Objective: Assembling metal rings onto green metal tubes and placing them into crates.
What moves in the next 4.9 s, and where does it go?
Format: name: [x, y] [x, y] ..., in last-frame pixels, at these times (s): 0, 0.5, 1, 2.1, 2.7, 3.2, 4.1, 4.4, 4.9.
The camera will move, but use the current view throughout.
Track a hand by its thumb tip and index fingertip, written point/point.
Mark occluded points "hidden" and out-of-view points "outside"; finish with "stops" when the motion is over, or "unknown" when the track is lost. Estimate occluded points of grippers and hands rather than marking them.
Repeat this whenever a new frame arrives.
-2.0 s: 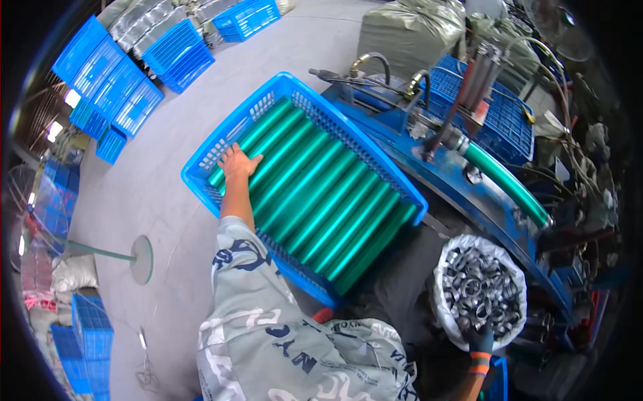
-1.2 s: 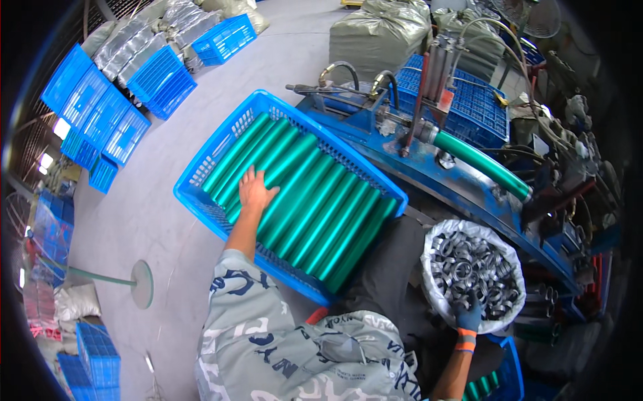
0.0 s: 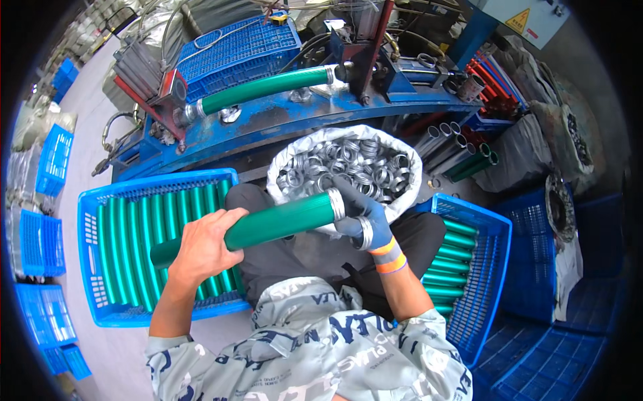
green metal tube: [264, 86] [264, 86] [264, 86] [264, 86] [261, 86] [474, 55] [496, 262] [455, 290] [441, 306]
green metal tube: [251, 229] [257, 225] [211, 218] [233, 214] [219, 195] [263, 89] [244, 82] stops
silver metal ring: [337, 204] [334, 202] [109, 166] [143, 229] [138, 221] [183, 108] hidden hidden hidden
silver metal ring: [364, 234] [365, 231] [353, 201] [318, 199] [291, 161] [340, 72] hidden hidden hidden
left hand: [237, 247]/[246, 215] [245, 242]/[251, 211] [211, 220]/[212, 197] [208, 219]/[222, 205] [196, 203]/[210, 193] [256, 81]/[260, 88] [209, 147]/[214, 138] [170, 187]/[168, 186] [191, 218]/[174, 218]
right hand: [343, 232]/[335, 181] [338, 228]/[333, 181] [379, 204]/[352, 197] [329, 203]/[321, 179] [300, 91]/[296, 66] [426, 147]/[440, 115] [461, 273]/[469, 270] [438, 289]/[437, 295] [432, 302]/[425, 308]

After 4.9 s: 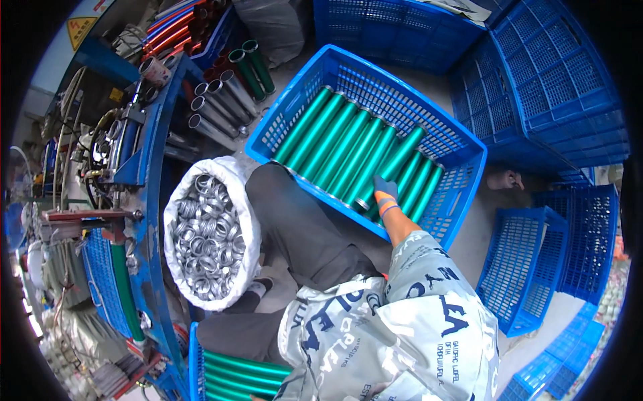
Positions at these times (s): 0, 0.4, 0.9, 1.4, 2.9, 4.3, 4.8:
green metal tube: hidden hidden hidden outside [202, 357] [185, 351] [196, 365]
silver metal ring: hidden hidden hidden hidden [189, 306] [160, 319] outside
left hand: [218, 375]/[218, 385] [233, 373]/[234, 385] [253, 365]/[246, 375] outside [216, 376]/[193, 368] [212, 375]/[190, 371] [193, 386]/[190, 370]
right hand: [379, 177]/[386, 185] [370, 196]/[379, 195] [229, 212]/[226, 196] [239, 253]/[236, 235] [185, 308]/[179, 287] [196, 226]/[181, 217] [199, 279]/[180, 257]

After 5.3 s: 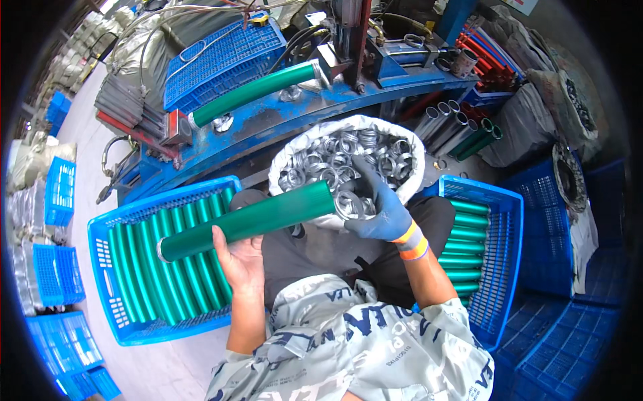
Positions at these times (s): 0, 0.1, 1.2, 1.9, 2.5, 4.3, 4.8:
green metal tube: [254, 91] [254, 91] [254, 91] [389, 15] [512, 137] hidden hidden
green metal tube: [249, 221] [249, 223] [233, 204] [251, 111] [251, 91] stops
silver metal ring: [192, 120] [192, 120] [192, 120] [269, 150] [427, 224] hidden hidden
silver metal ring: [318, 70] [318, 70] [318, 70] [434, 41] [564, 52] hidden hidden
silver metal ring: [162, 250] [159, 249] [164, 242] [171, 141] [186, 122] [193, 120] [193, 120]
silver metal ring: [349, 203] [348, 209] [295, 166] [331, 84] [318, 69] stops
left hand: [214, 230]/[231, 213] [215, 230]/[232, 214] [202, 221]/[220, 206] [242, 109]/[251, 109] [248, 83]/[256, 92] [191, 258]/[167, 258] [196, 259]/[167, 259]
right hand: [348, 226]/[355, 160] [347, 229]/[353, 161] [283, 100]/[286, 80] [383, 80]/[390, 48] [487, 202]/[464, 180] [461, 212]/[471, 201] [340, 187]/[337, 174]

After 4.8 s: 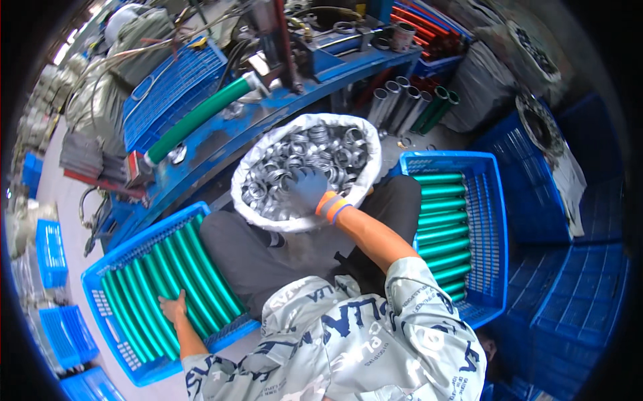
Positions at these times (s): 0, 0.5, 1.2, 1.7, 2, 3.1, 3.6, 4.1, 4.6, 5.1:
green metal tube: [168, 293] [166, 273] [235, 251] [227, 263] [228, 265] [162, 261] [202, 253] [201, 254] [201, 258] [197, 247]
silver metal ring: hidden [295, 184] [279, 208] [277, 214] [276, 215] [100, 222] [137, 295] [138, 300] [132, 302] [142, 294]
silver metal ring: hidden hidden hidden hidden hidden hidden [280, 199] [269, 210] [272, 212] [253, 203]
left hand: [184, 290]/[159, 296] [181, 285]/[166, 279] [227, 282]/[213, 254] [222, 284]/[210, 259] [226, 283]/[215, 259] [209, 279]/[191, 250] [176, 269]/[184, 250] [171, 275]/[180, 254] [182, 270]/[186, 253] [175, 264]/[187, 247]
right hand: [297, 191]/[291, 179] [294, 202]/[296, 175] [286, 225]/[281, 176] [282, 230]/[271, 189] [267, 225]/[265, 187] [306, 184]/[304, 176] [299, 198]/[277, 182] [272, 221]/[267, 196] [277, 222]/[266, 189] [260, 179]/[250, 163]

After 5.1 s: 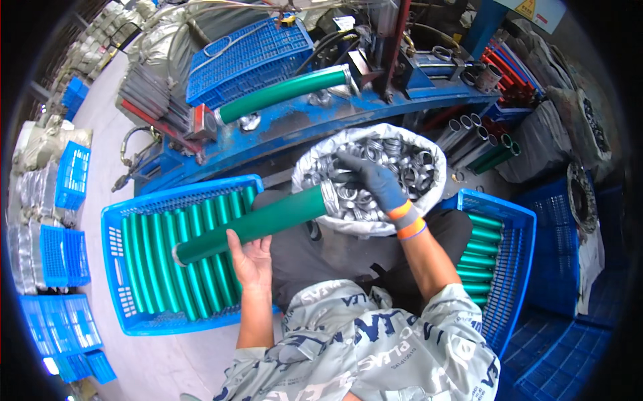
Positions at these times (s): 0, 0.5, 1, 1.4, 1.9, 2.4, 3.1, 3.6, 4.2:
green metal tube: [281, 92] [281, 92] [281, 92] [281, 92] [281, 92] [281, 92] [281, 92] [281, 92] [386, 28]
green metal tube: [255, 224] [214, 220] [217, 221] [225, 218] [223, 216] [223, 217] [239, 223] [231, 204] [273, 140]
silver metal ring: [178, 255] [152, 266] [146, 257] [152, 251] [137, 243] [147, 254] [156, 256] [167, 245] [189, 164]
silver metal ring: [330, 197] [267, 171] [284, 177] [292, 181] [304, 185] [334, 172] [323, 187] [284, 164] [355, 118]
left hand: [227, 234]/[243, 220] [193, 235]/[207, 220] [201, 231]/[211, 217] [205, 228]/[216, 215] [202, 227]/[209, 210] [197, 231]/[206, 216] [219, 233]/[228, 218] [202, 222]/[217, 209] [263, 142]/[270, 137]
right hand: [351, 177]/[339, 158] [280, 199]/[260, 145] [288, 199]/[278, 162] [294, 201]/[289, 164] [305, 208]/[298, 163] [333, 186]/[337, 146] [321, 204]/[317, 169] [301, 104]/[307, 78] [385, 78]/[394, 50]

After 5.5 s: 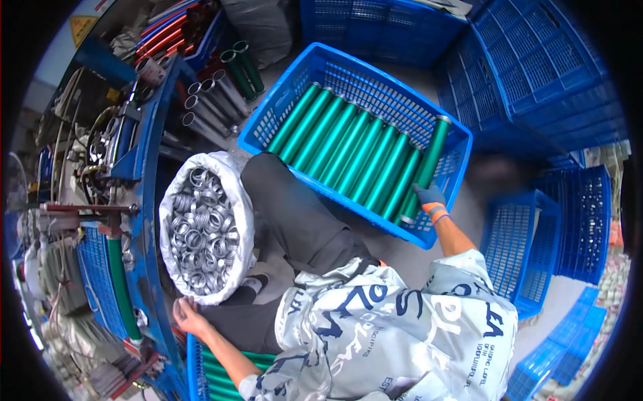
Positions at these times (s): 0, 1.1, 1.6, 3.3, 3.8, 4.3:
left hand: [180, 300]/[178, 298] [244, 299]/[252, 304] [255, 325]/[257, 335] [255, 315]/[241, 311] [271, 300]/[265, 297] [191, 353]/[182, 346]
right hand: [414, 183]/[423, 185] [177, 235]/[148, 278] [162, 254]/[141, 303] [233, 306]/[217, 304] [246, 359]/[203, 346] [189, 280]/[186, 316]

